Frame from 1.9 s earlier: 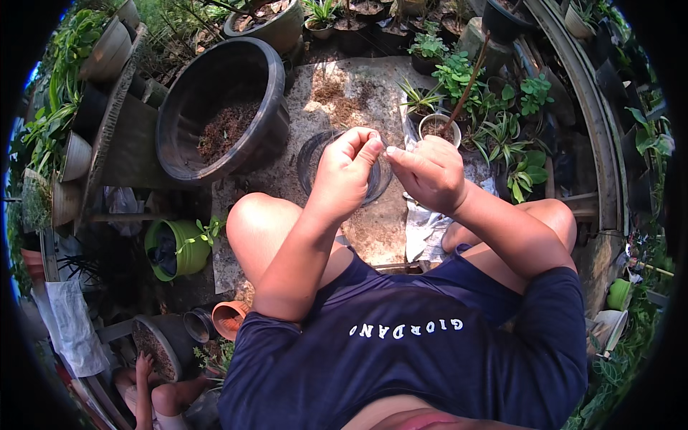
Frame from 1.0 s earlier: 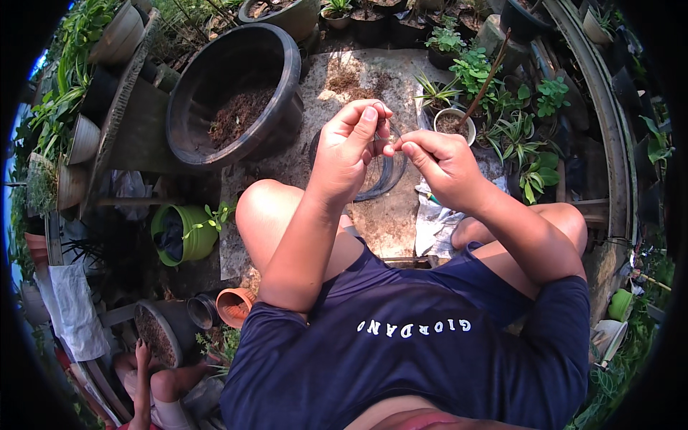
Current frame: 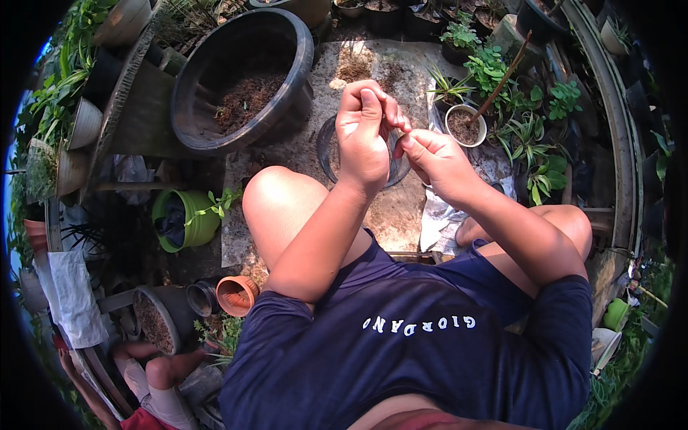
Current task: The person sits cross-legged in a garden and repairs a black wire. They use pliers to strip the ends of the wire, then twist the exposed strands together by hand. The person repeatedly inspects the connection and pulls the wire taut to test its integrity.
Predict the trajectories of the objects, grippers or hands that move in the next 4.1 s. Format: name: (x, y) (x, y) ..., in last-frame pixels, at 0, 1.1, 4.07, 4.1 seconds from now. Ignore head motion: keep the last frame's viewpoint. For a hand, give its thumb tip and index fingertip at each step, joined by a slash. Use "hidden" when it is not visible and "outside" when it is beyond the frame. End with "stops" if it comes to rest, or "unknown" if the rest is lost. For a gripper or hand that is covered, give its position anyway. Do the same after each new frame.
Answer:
length of thin black wire: (401, 131) (361, 157) (299, 188) (305, 189)
left hand: (365, 88)/(381, 94) (226, 67)/(263, 81) (174, 112)/(204, 117) (178, 108)/(207, 114)
right hand: (405, 141)/(399, 159) (423, 186)/(422, 200) (376, 267)/(371, 246) (375, 268)/(372, 248)

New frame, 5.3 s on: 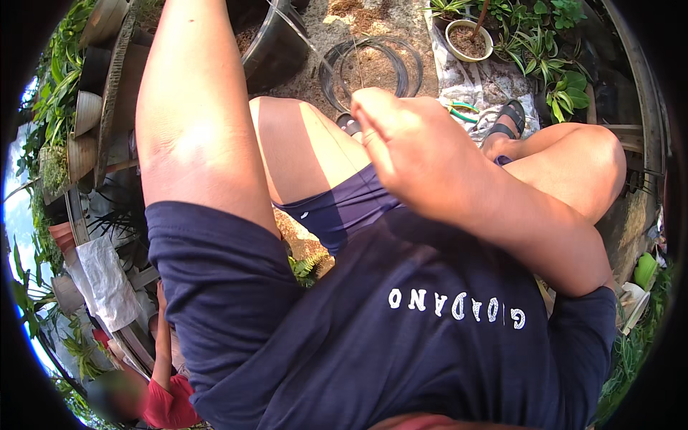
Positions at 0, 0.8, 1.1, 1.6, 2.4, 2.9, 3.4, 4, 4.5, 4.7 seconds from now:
length of thin black wire: (310, 46) (349, 26) (359, 7) (392, 27) (347, 34) outside outside (549, 8) (415, 61) (410, 3)
left hand: outside outside outside outside outside outside outside outside/(460, 48) (465, 18)/outside outside
right hand: (361, 134)/(363, 124) (423, 82)/(422, 87) (431, 78)/(420, 84) (426, 70)/(417, 80) (381, 79)/(376, 91) (393, 90)/(390, 65) outside unknown

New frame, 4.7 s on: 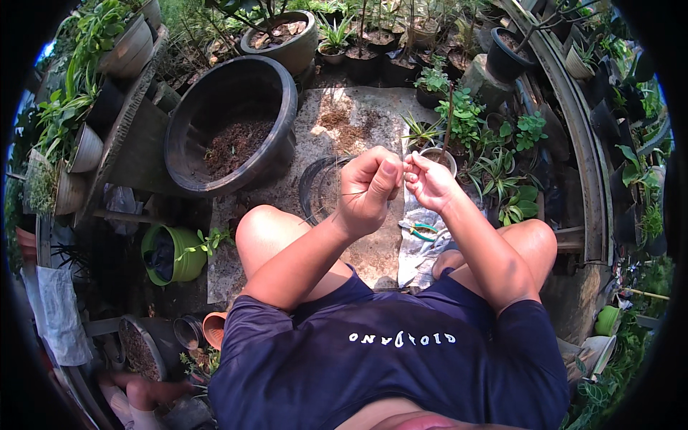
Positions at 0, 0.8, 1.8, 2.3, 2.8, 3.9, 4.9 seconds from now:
length of thin black wire: (402, 164) (341, 189) (308, 109) (305, 165) (318, 153) (296, 196) (373, 133)
green and yellow cutting pliers: (419, 229) (419, 229) (419, 229) (412, 226) (402, 235) (279, 300) (391, 235)
left hand: (388, 164)/(394, 178) (221, 150)/(260, 133) (305, 123)/(324, 129) (274, 104)/(297, 110) (299, 100)/(316, 107) (209, 116)/(222, 115) (361, 153)/(384, 164)
right hand: (415, 153)/(408, 161) (388, 207)/(384, 216) (425, 246)/(431, 232) (426, 238)/(424, 232) (413, 248)/(418, 243) (367, 263)/(369, 270) (411, 204)/(405, 210)

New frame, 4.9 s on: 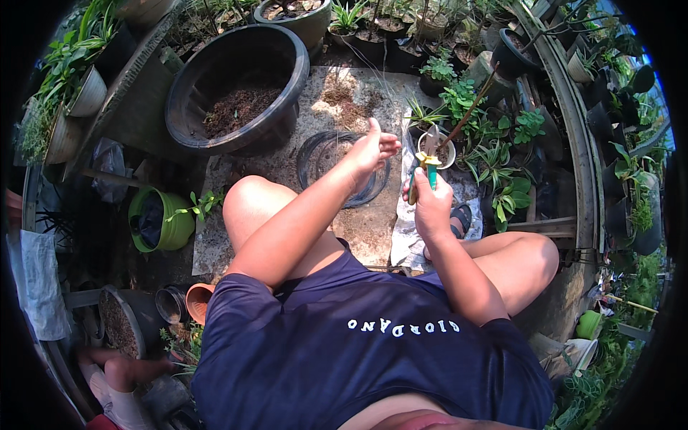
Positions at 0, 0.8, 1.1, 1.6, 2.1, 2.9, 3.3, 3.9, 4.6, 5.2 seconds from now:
length of thin black wire: (385, 102) (384, 151) (356, 142) (320, 131) (307, 132) (301, 154) (318, 152) (362, 77) (444, 138) (452, 151)
green and yellow cutting pliers: (428, 161) (405, 172) (390, 179) (371, 196) (363, 203) (357, 218) (359, 222) (396, 196) (463, 174) (463, 171)
left hand: (373, 117)/(392, 135) (357, 98)/(374, 108) (309, 82)/(324, 83) (255, 60)/(269, 62) (252, 47)/(269, 52) (260, 49)/(278, 52) (290, 61)/(303, 71) (345, 90)/(359, 102) (437, 143)/(439, 133) (440, 155)/(445, 141)
right hand: (418, 171)/(412, 177) (410, 176)/(401, 191) (392, 184)/(383, 194) (366, 203)/(365, 214) (362, 211)/(359, 222) (356, 227)/(357, 241) (359, 231)/(359, 242) (390, 205)/(385, 208) (451, 209)/(453, 193) (448, 199)/(457, 191)

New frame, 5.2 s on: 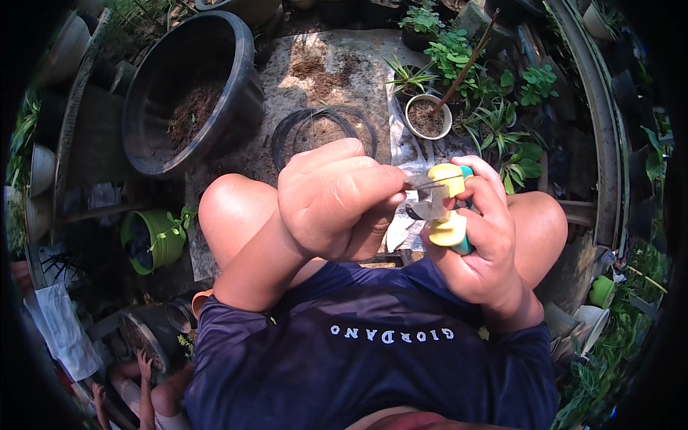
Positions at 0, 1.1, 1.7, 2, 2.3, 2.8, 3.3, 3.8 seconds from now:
length of thin black wire: (421, 186) (405, 213) (407, 198) (394, 189) (399, 173) (375, 151) (245, 154) (239, 168)
green and yellow cutting pliers: (444, 205) (433, 223) (434, 210) (423, 199) (421, 195) (451, 167) (430, 172) (408, 210)
left hand: (402, 189)/(405, 175) (381, 198)/(386, 188) (396, 202)/(389, 182) (394, 205)/(379, 179) (384, 176)/(386, 173) (373, 156)/(368, 149) (171, 113)/(190, 104) (138, 131)/(150, 128)
right hand: (424, 236)/(438, 223) (431, 245)/(445, 239) (429, 216)/(445, 186) (435, 206)/(442, 176) (424, 213)/(427, 175) (450, 226)/(417, 169) (434, 193)/(427, 187) (387, 189)/(383, 164)

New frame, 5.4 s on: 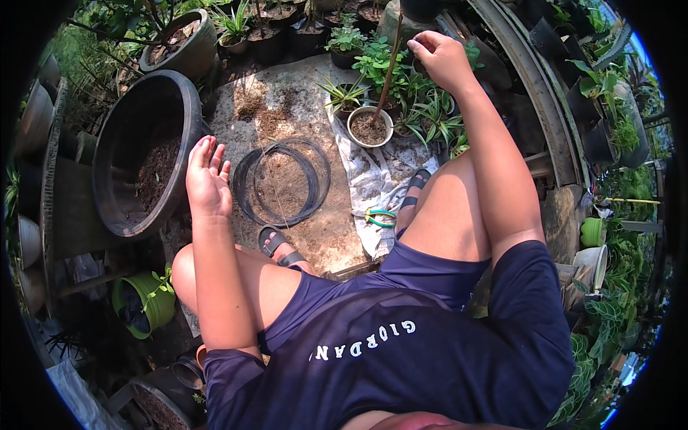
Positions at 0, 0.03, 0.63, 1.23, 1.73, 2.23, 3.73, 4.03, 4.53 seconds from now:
length of thin black wire: hidden hidden (371, 61) (497, 68) hidden hidden hidden hidden hidden
left hand: (201, 141)/(208, 134) (202, 141)/(208, 135) (206, 148)/(212, 142) (206, 153)/(213, 144) (157, 134)/(171, 124) (118, 145)/(125, 139) (120, 162)/(127, 153) (137, 142)/(142, 137) (145, 127)/(147, 123)
right hand: (411, 44)/(416, 43) (410, 44)/(415, 43) (412, 46)/(419, 44) (553, 67)/(546, 72) (553, 79)/(545, 74) (355, 32)/(350, 39) (298, 111)/(310, 113) (295, 110)/(306, 113) (265, 100)/(265, 108)

